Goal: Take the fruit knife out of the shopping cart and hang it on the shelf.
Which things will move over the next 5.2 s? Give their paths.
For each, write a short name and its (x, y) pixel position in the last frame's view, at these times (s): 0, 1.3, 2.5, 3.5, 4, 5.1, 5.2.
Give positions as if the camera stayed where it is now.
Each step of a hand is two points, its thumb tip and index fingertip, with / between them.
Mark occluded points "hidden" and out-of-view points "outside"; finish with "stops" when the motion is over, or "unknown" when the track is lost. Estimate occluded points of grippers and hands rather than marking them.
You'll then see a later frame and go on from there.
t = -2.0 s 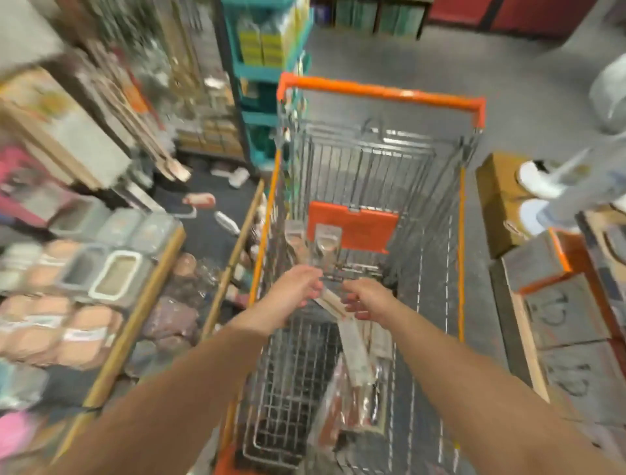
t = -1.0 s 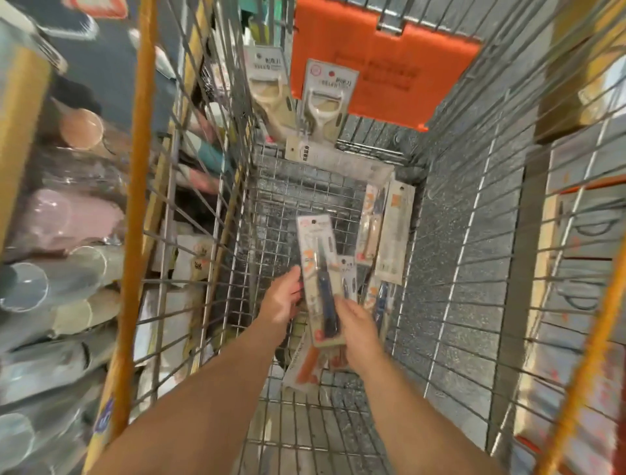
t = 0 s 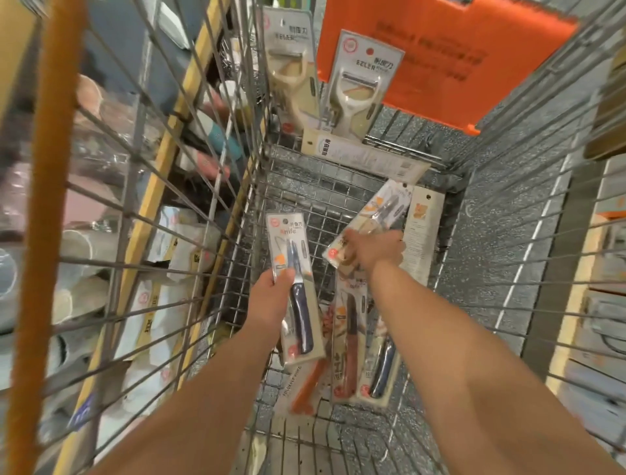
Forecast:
packaged beige-handled fruit knife: (370, 225) (290, 311) hidden hidden hidden hidden hidden
packaged reddish-brown-handled fruit knife: (348, 338) (350, 332) (287, 305) (303, 309) hidden hidden hidden
packaged orange-handled fruit knife: (307, 382) (307, 382) (319, 355) (355, 337) (320, 318) (298, 339) (302, 338)
packaged navy-handled fruit knife: (381, 360) (381, 360) (381, 360) (381, 360) (381, 360) (360, 326) (362, 327)
left hand: (291, 267)/(294, 268) (302, 296)/(290, 291) (293, 285)/(278, 275) (307, 288)/(302, 266) (323, 277)/(322, 265) (312, 324)/(302, 297) (316, 322)/(301, 298)
right hand: (345, 228)/(381, 235) (341, 313)/(366, 309) (350, 306)/(342, 318) (358, 288)/(356, 289) (333, 269)/(327, 263) (349, 324)/(374, 317) (347, 322)/(365, 317)

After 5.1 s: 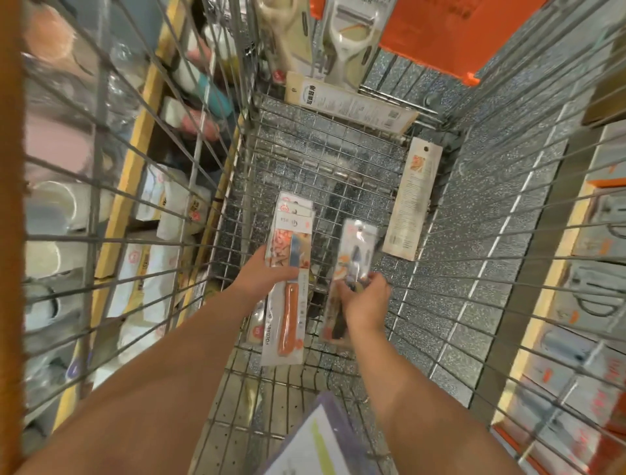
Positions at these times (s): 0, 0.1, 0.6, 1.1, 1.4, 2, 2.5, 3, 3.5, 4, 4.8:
packaged orange-handled fruit knife: (289, 291) (292, 290) (371, 297) hidden hidden hidden hidden hidden hidden hidden hidden
packaged navy-handled fruit knife: (349, 282) (352, 284) outside hidden hidden hidden hidden hidden hidden hidden hidden
left hand: (302, 277)/(292, 253) (306, 275)/(292, 253) (402, 231)/(379, 153) unknown
right hand: (339, 280)/(364, 274) (337, 277)/(355, 274) (499, 82)/(509, 95) unknown

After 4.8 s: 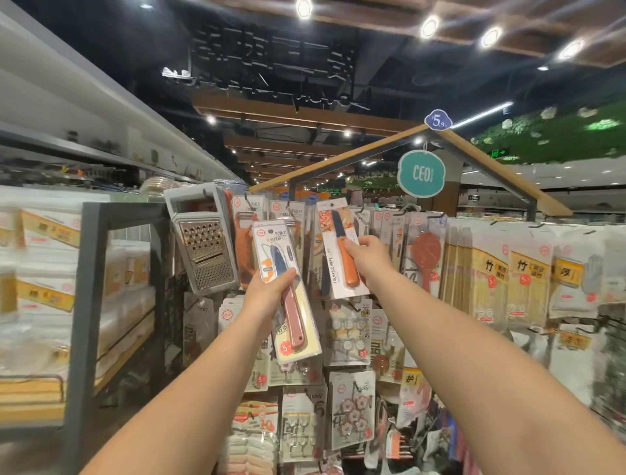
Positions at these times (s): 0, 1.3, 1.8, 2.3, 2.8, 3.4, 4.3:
packaged navy-handled fruit knife: hidden hidden (306, 321) (293, 309) (288, 311) (304, 306) (296, 283)
packaged beige-handled fruit knife: hidden hidden (305, 275) (288, 274) (286, 274) (304, 269) (342, 251)
packaged reddish-brown-handled fruit knife: (287, 292) (311, 291) (335, 269) (344, 251) (340, 252) (332, 245) hidden
left hand: (292, 270)/(288, 266) (313, 277)/(304, 276) (313, 280)/(306, 275) (289, 271)/(277, 269) (288, 270)/(278, 265) (308, 268)/(298, 265) (303, 268)/(294, 263)
right hand: (346, 237)/(351, 239) (319, 304)/(325, 313) (339, 276)/(339, 289) (352, 255)/(349, 265) (348, 248)/(349, 269) (313, 290)/(325, 295) (350, 266)/(353, 272)

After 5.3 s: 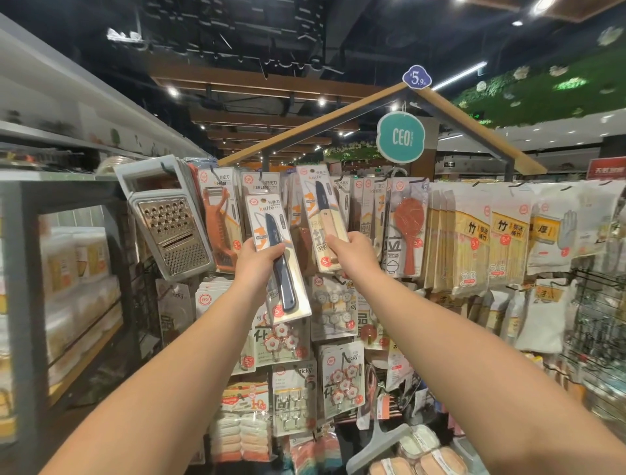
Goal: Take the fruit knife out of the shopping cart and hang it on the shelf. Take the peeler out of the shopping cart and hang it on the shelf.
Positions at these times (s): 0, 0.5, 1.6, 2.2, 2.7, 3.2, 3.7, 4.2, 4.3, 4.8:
packaged navy-handled fruit knife: (279, 258) (275, 258) (321, 230) (316, 219) (320, 224) (314, 228) hidden hidden hidden hidden
left hand: (283, 242)/(274, 237) (279, 241)/(271, 236) (310, 226)/(299, 227) (289, 237)/(288, 241) (288, 241)/(288, 245) (315, 261)/(318, 264) outside outside outside outside
right hand: (328, 234)/(331, 242) (326, 235)/(330, 239) (320, 262)/(318, 258) (326, 241)/(323, 244) (333, 246)/(329, 248) (341, 282)/(347, 291) outside outside outside outside

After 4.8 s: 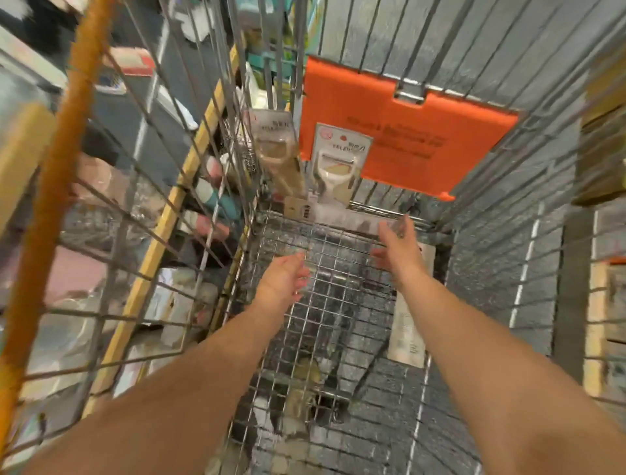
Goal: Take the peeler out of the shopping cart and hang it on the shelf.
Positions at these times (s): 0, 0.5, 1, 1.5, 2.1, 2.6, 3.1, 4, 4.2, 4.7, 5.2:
packaged beige-handled fruit knife: (337, 216) (318, 257) (315, 258) (317, 255) (303, 291) (264, 267) (261, 281) hidden hidden hidden hidden
packaged orange-handled fruit knife: (409, 323) (409, 323) (409, 323) (420, 274) (340, 295) (300, 292) (292, 300) hidden hidden hidden hidden
packaged white peeler: (336, 166) (336, 166) (336, 166) (336, 166) (336, 166) (336, 166) (316, 167) (299, 301) (296, 302) (292, 298) (310, 340)
packaged beige peeler: (278, 154) (278, 154) (278, 154) (278, 154) (278, 154) (278, 154) (278, 154) (278, 154) (278, 154) (275, 158) (391, 265)
left hand: (300, 255)/(303, 262) (318, 241)/(316, 252) (312, 256)/(300, 263) (332, 258)/(301, 267) (312, 291)/(307, 282) (303, 294)/(292, 280) (297, 300)/(285, 281) (304, 302)/(300, 296) (297, 305)/(291, 295) (295, 298)/(282, 293) (324, 345)/(305, 314)
right hand: (379, 222)/(402, 215) (364, 285)/(338, 282) (395, 293)/(380, 295) (404, 297)/(412, 291) (349, 297)/(338, 307) (353, 228)/(361, 229) (317, 187)/(331, 192) (339, 254)/(319, 272) (309, 192)/(317, 187) (291, 166)/(296, 178) (413, 231)/(401, 254)

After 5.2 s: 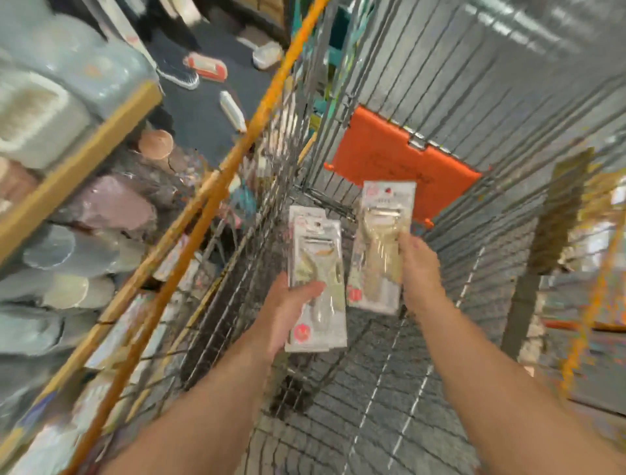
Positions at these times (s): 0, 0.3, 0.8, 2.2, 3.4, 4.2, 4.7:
packaged white peeler: (318, 284) (273, 359) hidden hidden hidden hidden hidden
packaged beige peeler: (381, 247) (399, 339) hidden hidden hidden hidden hidden
left hand: (331, 281)/(315, 270) (283, 419)/(279, 321) unknown
right hand: (400, 228)/(389, 242) (449, 285)/(413, 313) unknown

